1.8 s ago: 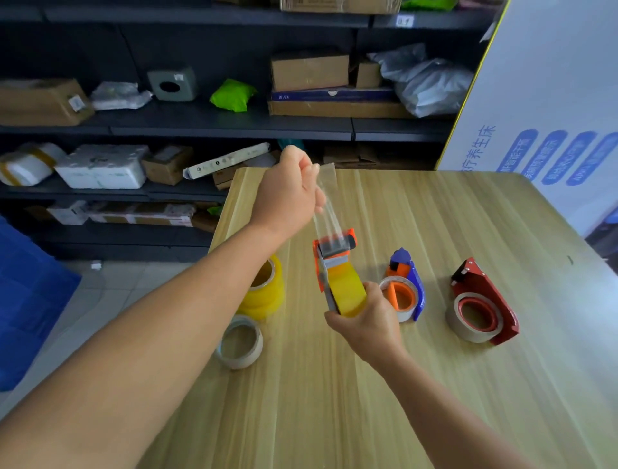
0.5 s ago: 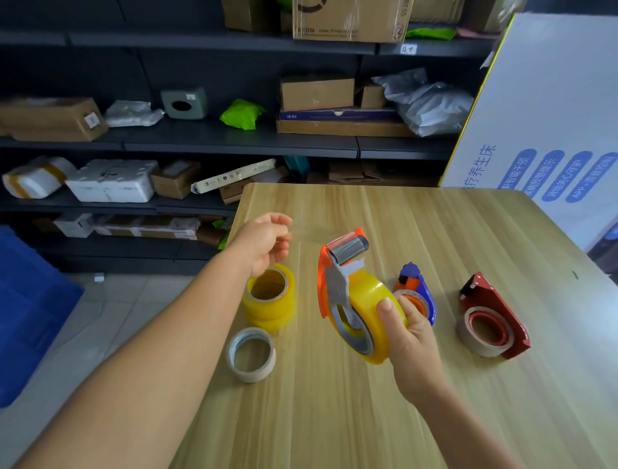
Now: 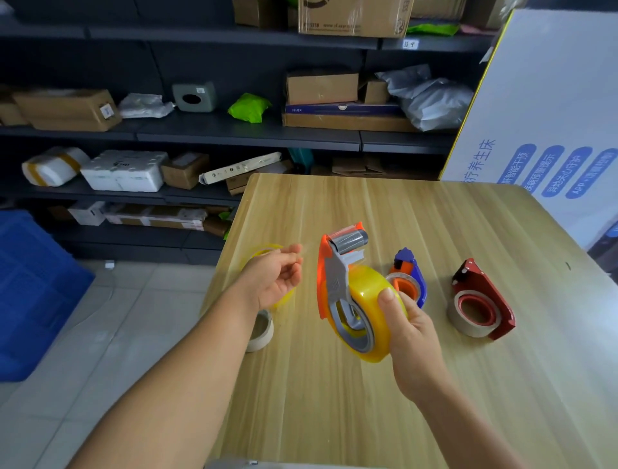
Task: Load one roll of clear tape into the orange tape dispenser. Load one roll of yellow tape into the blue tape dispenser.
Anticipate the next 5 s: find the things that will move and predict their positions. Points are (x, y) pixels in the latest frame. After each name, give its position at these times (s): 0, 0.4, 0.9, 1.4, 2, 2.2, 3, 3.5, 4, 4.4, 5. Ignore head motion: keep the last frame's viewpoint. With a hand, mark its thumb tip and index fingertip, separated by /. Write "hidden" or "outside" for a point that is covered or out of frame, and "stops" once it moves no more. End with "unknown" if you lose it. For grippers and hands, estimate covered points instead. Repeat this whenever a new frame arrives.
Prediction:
orange tape dispenser with yellowish roll: (354, 298) (364, 357) (308, 383) (290, 402) (282, 397) (280, 393) (281, 389) (281, 400) (284, 374) stops
left hand: (296, 258)/(301, 251) (297, 305)/(320, 311) (286, 372)/(290, 386) (290, 431)/(294, 434) (276, 433)/(285, 418) (273, 429)/(288, 411) (274, 384)/(286, 389) (279, 382)/(283, 371) (297, 346)/(285, 316) (363, 308)/(353, 275) (390, 311)/(390, 296)
right hand: (379, 291)/(362, 296) (402, 348)/(368, 346) (338, 363)/(334, 379) (312, 356)/(314, 388) (294, 355)/(296, 386) (290, 354)/(291, 384) (282, 360)/(283, 380) (289, 377)/(286, 386) (314, 340)/(332, 331) (379, 303)/(386, 294) (420, 305)/(408, 282)

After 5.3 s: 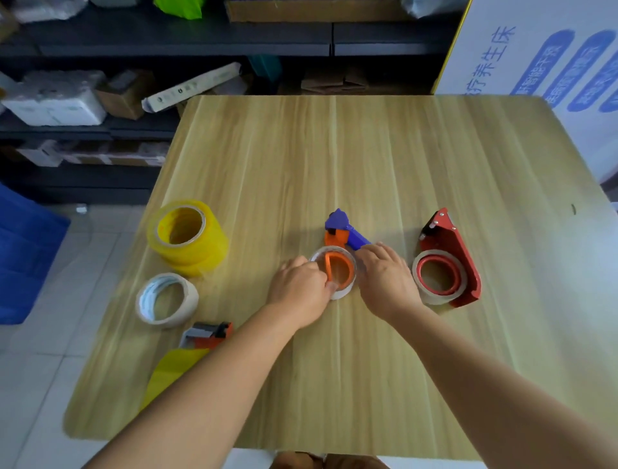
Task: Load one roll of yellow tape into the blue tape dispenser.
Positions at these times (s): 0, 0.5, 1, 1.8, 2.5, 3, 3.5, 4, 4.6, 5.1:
blue tape dispenser with orange hub: (341, 250) (338, 262) (327, 265) (322, 271) stops
nearly empty whitish tape roll: (333, 272) (338, 288) (334, 293) (319, 272) (161, 288) (150, 291) (146, 286) stops
yellow tape roll: (184, 230) (184, 230) (184, 230) (184, 230) (184, 230) (184, 230) (184, 230) (185, 225) (218, 211) (280, 215)
left hand: (334, 278)/(321, 279) (331, 265)/(332, 251) (321, 268)/(323, 273) (307, 239)/(308, 251) (136, 263)/(143, 276) (124, 273)/(133, 283) (131, 247)/(130, 242) (167, 227)/(148, 223) (185, 209)/(178, 179) (263, 206)/(252, 174)
right hand: (360, 267)/(354, 249) (349, 288)/(352, 290) (354, 284)/(353, 273) (345, 252)/(334, 254) (186, 265)/(184, 270) (176, 283)/(164, 279) (182, 239)/(214, 223) (192, 228)/(220, 210) (239, 221)/(251, 191) (302, 233)/(299, 228)

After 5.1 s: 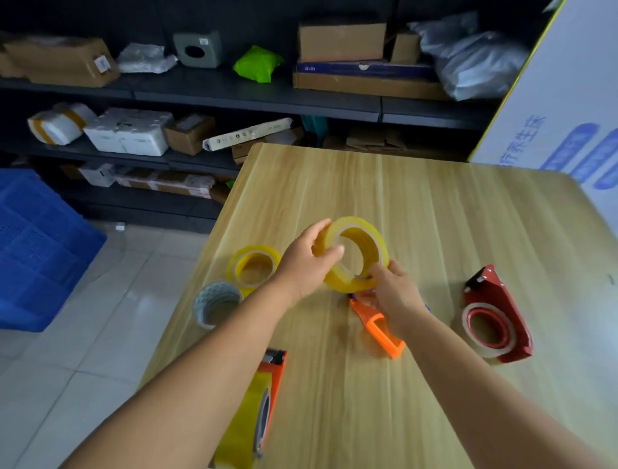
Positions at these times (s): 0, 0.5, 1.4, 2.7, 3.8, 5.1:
blue tape dispenser with orange hub: (377, 321) (377, 321) (377, 321) (382, 310) (377, 306) (386, 287)
yellow tape roll: (351, 254) (382, 256) (404, 295) (395, 329) (386, 329) (395, 323)
left hand: (343, 246)/(332, 217) (382, 276)/(356, 226) (372, 273)/(374, 269) (353, 318)/(366, 316) (354, 329)/(363, 325) (378, 293)/(376, 295)
right hand: (368, 273)/(365, 268) (396, 272)/(395, 269) (441, 277)/(423, 307) (415, 318)/(422, 365) (384, 325)/(405, 277) (395, 333)/(395, 293)

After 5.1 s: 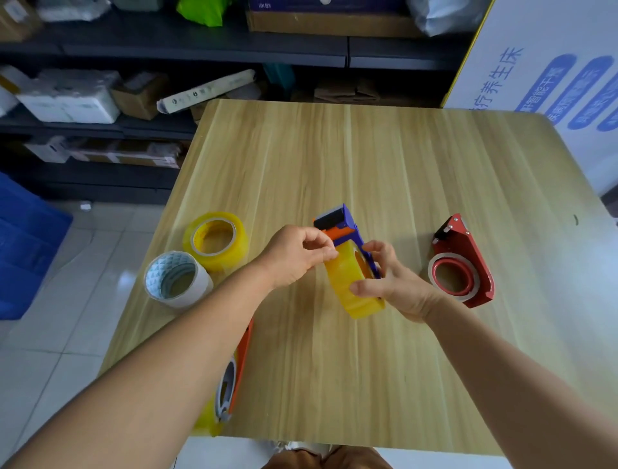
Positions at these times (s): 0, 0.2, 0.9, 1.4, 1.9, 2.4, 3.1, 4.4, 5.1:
blue tape dispenser with orange hub: (346, 244) (347, 245) (337, 233) (334, 237) (332, 238) (326, 236) (330, 231) (318, 238) (295, 263)
yellow tape roll: (354, 279) (352, 277) (345, 269) (347, 272) (348, 276) (342, 274) (343, 270) (335, 279) (321, 316)
left hand: (337, 251)/(335, 253) (341, 236)/(331, 243) (323, 199)/(318, 206) (323, 191)/(316, 203) (320, 199)/(330, 201) (300, 179)/(300, 192) (307, 155)/(309, 168) (265, 76)/(274, 93) (271, 186)/(266, 192)
right hand: (351, 290)/(356, 250) (355, 289)/(355, 255) (334, 250)/(334, 252) (322, 256)/(326, 261) (326, 259)/(327, 266) (321, 268)/(319, 264) (317, 244)/(326, 263) (321, 308)/(319, 279) (309, 356)/(301, 306)

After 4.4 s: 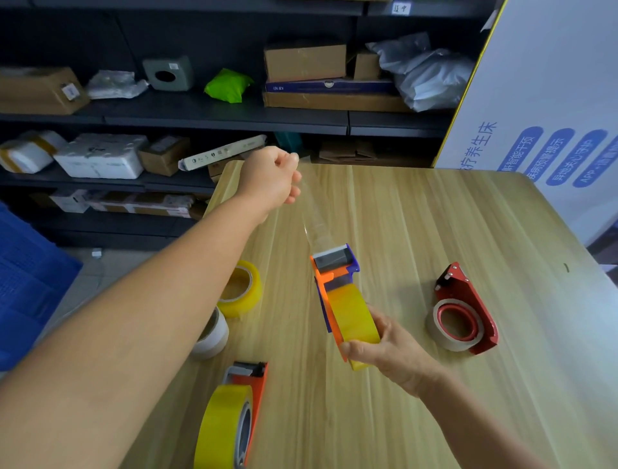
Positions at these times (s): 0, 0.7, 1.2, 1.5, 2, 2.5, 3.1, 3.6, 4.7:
blue tape dispenser with orange hub: (335, 285) (331, 294) (354, 333) (352, 373) (328, 402) (323, 402) (315, 391) (307, 398) (300, 391)
yellow tape roll: (351, 323) (350, 345) (388, 399) (392, 447) outside (338, 453) (329, 418) (320, 420) (308, 417)
left hand: (291, 153)/(297, 165) (290, 238)/(287, 244) (312, 333)/(316, 323) (322, 400)/(329, 397) (321, 456)/(334, 460) (303, 458)/(312, 444) (284, 462)/(301, 440) outside/(315, 457) (289, 463)/outside
right hand: (341, 350)/(336, 323) (336, 393)/(324, 347) outside/(362, 394) outside/(368, 441) outside (328, 459)/(314, 437) (316, 389)/(312, 401) (300, 387)/(304, 410) (297, 379)/(301, 418)

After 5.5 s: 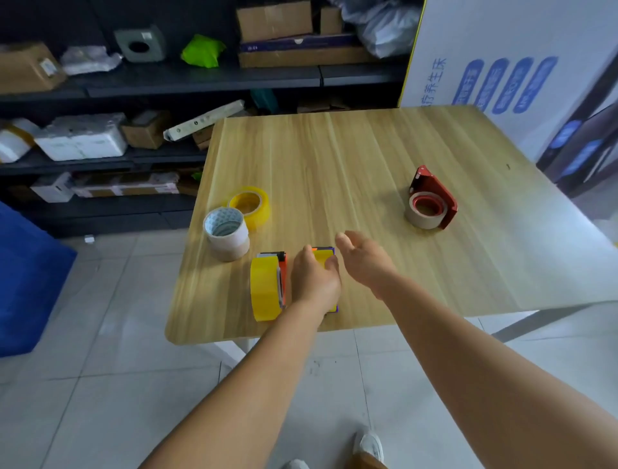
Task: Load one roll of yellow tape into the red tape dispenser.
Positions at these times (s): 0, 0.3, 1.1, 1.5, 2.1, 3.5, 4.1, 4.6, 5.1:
yellow tape roll: (324, 259) (319, 276) stops
red tape dispenser: (434, 197) (434, 197) (435, 187) (413, 193) (386, 192) stops
nearly empty beige tape roll: (426, 210) (426, 210) (405, 203) (395, 200) (382, 212) (289, 185) (221, 207) (222, 211) (207, 214)
left hand: (330, 250)/(307, 242) (328, 223)/(307, 202) (385, 207)/(370, 191) (393, 204)/(378, 192) (370, 216)/(359, 190) (266, 174)/(268, 187) (192, 198)/(201, 211) (196, 201)/(195, 208) (239, 177)/(229, 165)
right hand: (340, 232)/(343, 234) (343, 211)/(352, 194) (397, 203)/(405, 183) (396, 209)/(396, 209) (390, 210)/(386, 186) (291, 203)/(281, 164) (223, 223)/(215, 181) (223, 227)/(216, 185) (268, 219)/(243, 205)

